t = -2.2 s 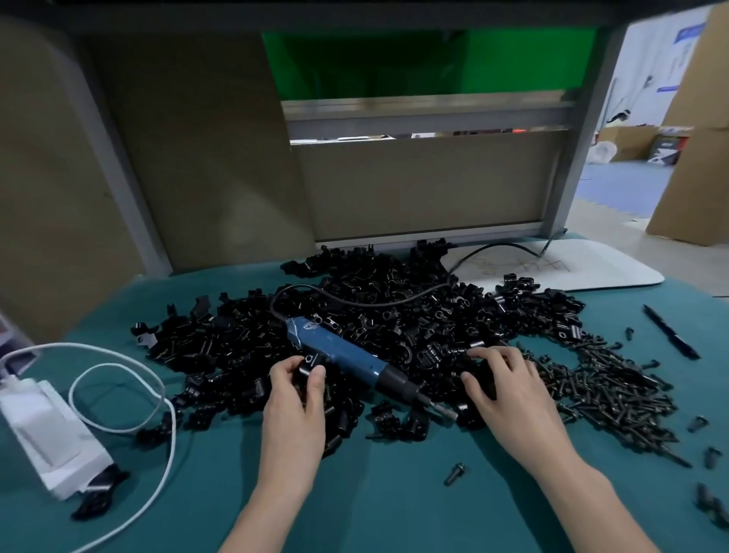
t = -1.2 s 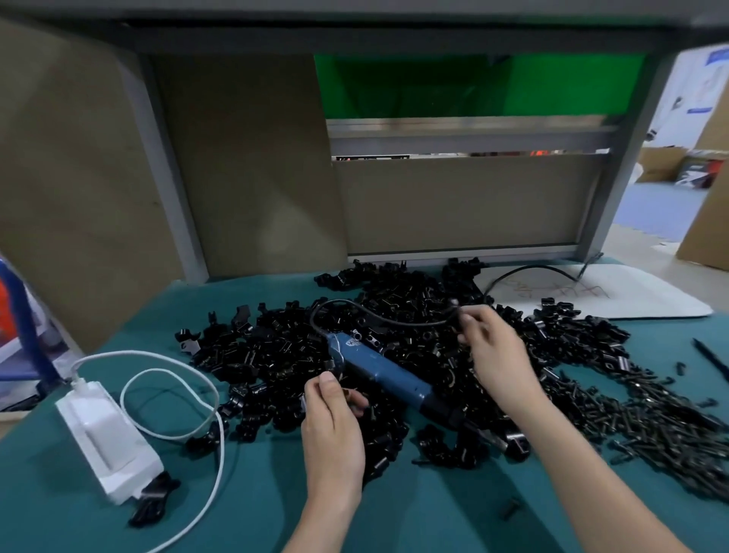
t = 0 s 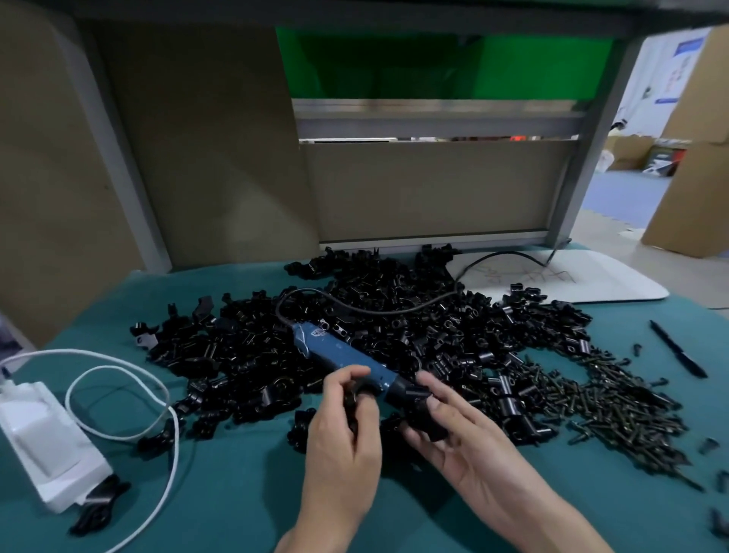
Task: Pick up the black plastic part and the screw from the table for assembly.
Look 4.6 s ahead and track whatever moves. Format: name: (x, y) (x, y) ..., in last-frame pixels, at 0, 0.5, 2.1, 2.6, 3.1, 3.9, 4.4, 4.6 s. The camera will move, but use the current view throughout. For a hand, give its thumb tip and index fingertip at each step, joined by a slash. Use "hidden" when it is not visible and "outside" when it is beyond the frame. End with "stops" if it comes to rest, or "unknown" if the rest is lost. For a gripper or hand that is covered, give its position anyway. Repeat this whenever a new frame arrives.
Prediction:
black plastic clamp half: (362, 391) (408, 390) hidden hidden (445, 406) (410, 417) (411, 424) (412, 428)
black plastic clamp base: (425, 415) (423, 399) hidden hidden (464, 420) (429, 424) (429, 431) (430, 435)
dark metal screw: hidden hidden hidden hidden (460, 400) (415, 412) (409, 415) (411, 417)
left hand: (367, 397)/(373, 375) (417, 411)/(417, 361) (552, 392)/(557, 369) (570, 385)/(563, 377) (452, 350)/(463, 374) (398, 425)/(407, 389) (387, 412)/(387, 408) (396, 417)/(397, 421)

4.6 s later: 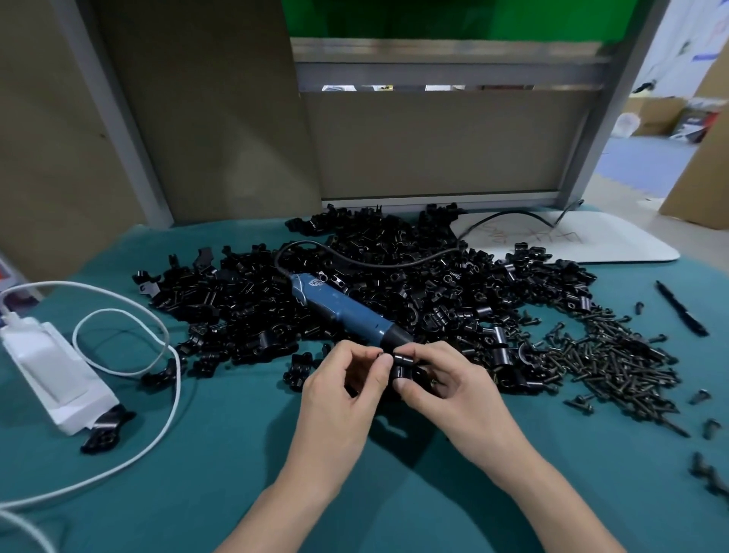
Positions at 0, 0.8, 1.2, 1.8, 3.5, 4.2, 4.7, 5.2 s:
black plastic clamp half: (402, 368) (402, 368) (402, 368) (402, 368) (439, 337) hidden hidden (432, 344)
black plastic clamp base: (419, 375) (420, 375) (420, 375) (421, 375) (458, 345) hidden hidden (444, 357)
dark metal screw: (401, 358) (401, 358) (401, 358) (401, 359) (447, 326) hidden hidden (440, 337)
dark metal screw: hidden hidden hidden hidden hidden hidden (532, 293) (401, 347)
left hand: (386, 358)/(387, 361) (381, 360)/(391, 353) (380, 356)/(391, 355) (382, 357)/(386, 344) (391, 367)/(398, 347) (615, 396)/(635, 382) (533, 308)/(551, 278) (396, 349)/(402, 337)
right hand: (393, 383)/(391, 354) (394, 382)/(394, 351) (393, 384)/(393, 352) (393, 383)/(392, 352) (431, 342)/(437, 316) unknown

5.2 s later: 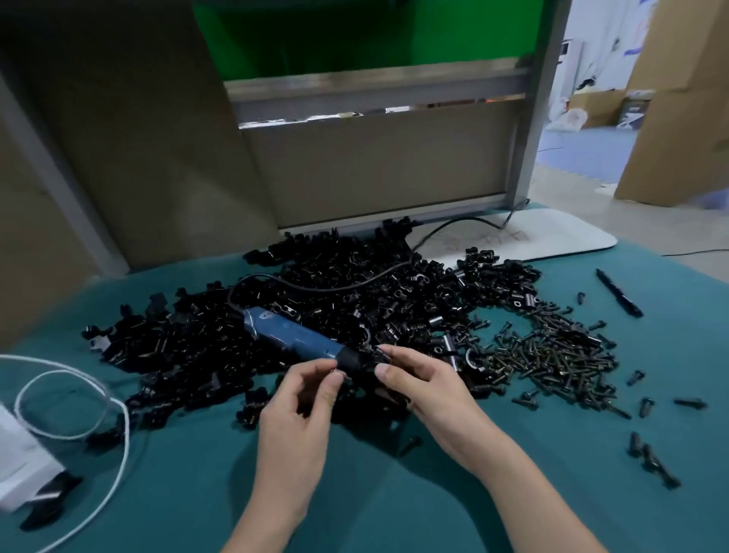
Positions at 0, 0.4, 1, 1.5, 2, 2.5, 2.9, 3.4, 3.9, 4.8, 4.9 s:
black plastic clamp half: (374, 364) (369, 373) (369, 381) (369, 381) (367, 383) (369, 385) (370, 385) (369, 383) (379, 385) stops
black plastic clamp base: (386, 375) (383, 384) (383, 390) (383, 390) (382, 392) (383, 394) (384, 394) (383, 393) (392, 393) (391, 378) (391, 379)
dark metal screw: (380, 356) (374, 361) (374, 366) (374, 365) (372, 367) (373, 367) (373, 367) (375, 366) (380, 371) stops
dark metal screw: (341, 372) (336, 372) (351, 384) (347, 377) (345, 376) (351, 384) (352, 383) (354, 387) (364, 392) (367, 400) (369, 403)
left hand: (336, 375)/(340, 362) (335, 376)/(339, 366) (348, 380)/(349, 381) (347, 381)/(348, 361) (341, 379)/(347, 374) (346, 381)/(350, 388) (350, 383)/(349, 387) (349, 384)/(356, 387) (359, 395)/(371, 378) (364, 395)/(363, 401) (365, 397)/(365, 401)
right hand: (374, 367)/(371, 340) (371, 378)/(364, 349) (372, 371)/(362, 356) (377, 367)/(361, 358) (369, 368)/(360, 356) (374, 374)/(362, 357) (376, 373)/(363, 357) (378, 372)/(363, 361) (379, 365)/(355, 374) (366, 375)/(357, 362) (362, 377)/(357, 364)

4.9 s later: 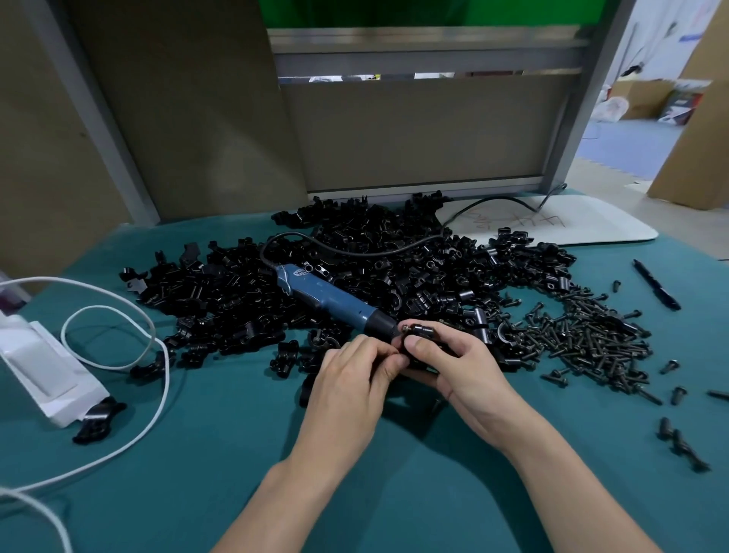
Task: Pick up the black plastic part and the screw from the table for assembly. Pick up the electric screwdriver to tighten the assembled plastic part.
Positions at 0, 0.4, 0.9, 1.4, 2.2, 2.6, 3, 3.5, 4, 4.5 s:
blue electric screwdriver: (349, 308) (349, 308) (349, 308) (349, 308) (349, 308) (350, 305) (357, 289) (360, 221) (343, 247) (342, 248)
black plastic clamp half: (416, 350) (417, 350) (416, 349) (417, 353) (418, 355) (468, 321) (476, 320) (463, 313) (455, 317) (456, 319)
black plastic clamp base: (428, 341) (432, 339) (430, 339) (431, 346) (428, 347) (478, 326) (485, 325) (472, 316) (464, 321) (466, 323)
dark metal screw: (418, 331) (421, 329) (421, 330) (415, 338) (422, 336) (477, 295) (485, 295) (470, 289) (460, 295) (462, 297)
dark metal screw: (404, 361) (408, 360) (407, 363) (401, 364) (406, 366) (460, 325) (468, 323) (454, 318) (446, 319) (447, 321)
left hand: (403, 354)/(399, 361) (409, 356)/(405, 359) (410, 368)/(407, 355) (405, 361)/(399, 367) (400, 376)/(398, 367) (372, 289)/(323, 293) (368, 270)/(350, 283) (371, 187)/(366, 195) (355, 216)/(352, 229) (359, 223)/(354, 233)
right hand: (401, 335)/(394, 324) (412, 338)/(400, 321) (400, 336)/(398, 323) (394, 341)/(392, 329) (411, 339)/(394, 337) (476, 303)/(459, 294) (486, 299)/(471, 291) (464, 299)/(449, 292) (457, 303)/(445, 297) (459, 302)/(448, 295)

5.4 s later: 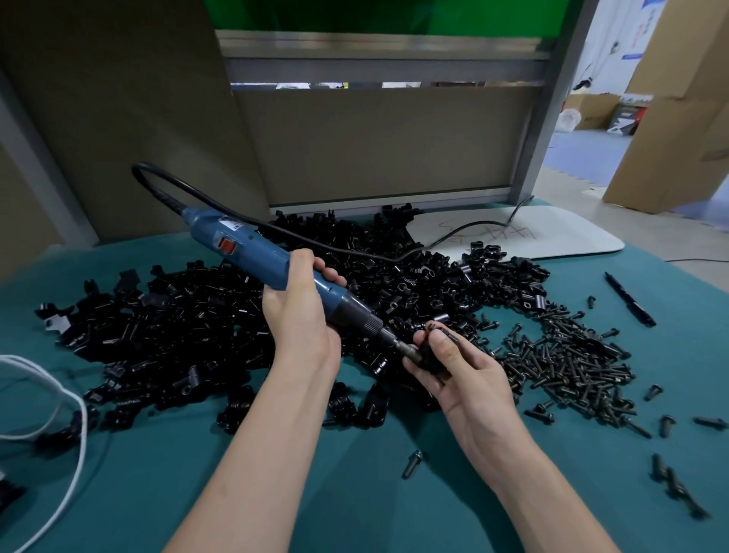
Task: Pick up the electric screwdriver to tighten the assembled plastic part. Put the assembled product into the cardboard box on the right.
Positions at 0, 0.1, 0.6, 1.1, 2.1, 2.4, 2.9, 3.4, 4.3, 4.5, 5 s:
blue electric screwdriver: (298, 279) (299, 279) (300, 296) (261, 303) (281, 305) (282, 305) (286, 310) (281, 309) (286, 323) stops
black plastic clamp half: (431, 356) (431, 355) (441, 340) (430, 342) (415, 353) (415, 353) (416, 356) (415, 358) (501, 394) (711, 499) hidden
black plastic clamp base: (440, 360) (440, 360) (455, 347) (444, 352) (432, 363) (432, 362) (435, 364) (434, 367) (511, 409) outside hidden
dark metal screw: (435, 330) (435, 329) (441, 326) (427, 331) (411, 343) (413, 344) (413, 343) (412, 342) hidden hidden hidden
left hand: (317, 253)/(307, 262) (317, 254)/(307, 262) (311, 274)/(302, 279) (264, 276)/(259, 284) (286, 276)/(286, 285) (287, 275)/(286, 286) (294, 283)/(288, 289) (268, 282)/(262, 294) (494, 354)/(498, 347) (717, 469)/(679, 431) outside
right hand: (435, 338)/(421, 329) (435, 339)/(421, 330) (425, 336)/(423, 317) (410, 346)/(410, 321) (391, 360)/(394, 336) (392, 357)/(393, 335) (390, 368)/(394, 336) (384, 372)/(398, 328) (506, 351)/(466, 351) (694, 433)/(666, 417) outside

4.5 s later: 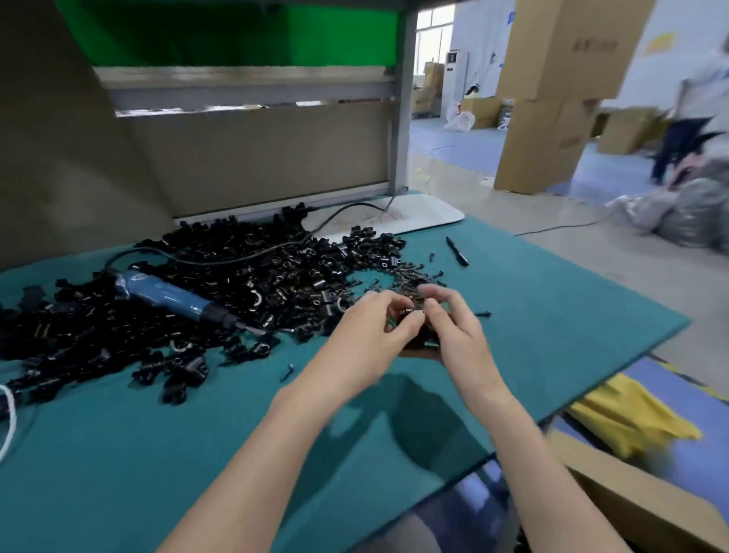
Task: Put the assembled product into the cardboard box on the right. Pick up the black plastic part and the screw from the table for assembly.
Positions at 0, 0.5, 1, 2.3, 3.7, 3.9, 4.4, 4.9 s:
black plastic clamp half: (418, 327) outside hidden hidden hidden hidden hidden hidden
black plastic clamp base: (427, 335) outside hidden hidden hidden hidden hidden hidden
black plastic clamp half: hidden hidden hidden (182, 338) (145, 319) (145, 319) (140, 315) (218, 313)
black plastic clamp base: hidden hidden hidden hidden (210, 269) (220, 274) (254, 285) (280, 299)
left hand: (420, 312)/(414, 302) (684, 410)/(650, 364) (245, 399)/(211, 367) (191, 326)/(187, 324) (151, 301)/(161, 319) (151, 301)/(163, 320) (147, 300)/(160, 313) (228, 315)/(220, 302)
right hand: (429, 304)/(413, 298) (705, 388)/(693, 373) (368, 399)/(368, 364) (306, 300)/(313, 294) (196, 267)/(201, 269) (209, 271)/(205, 276) (260, 294)/(258, 279) (282, 293)/(260, 289)

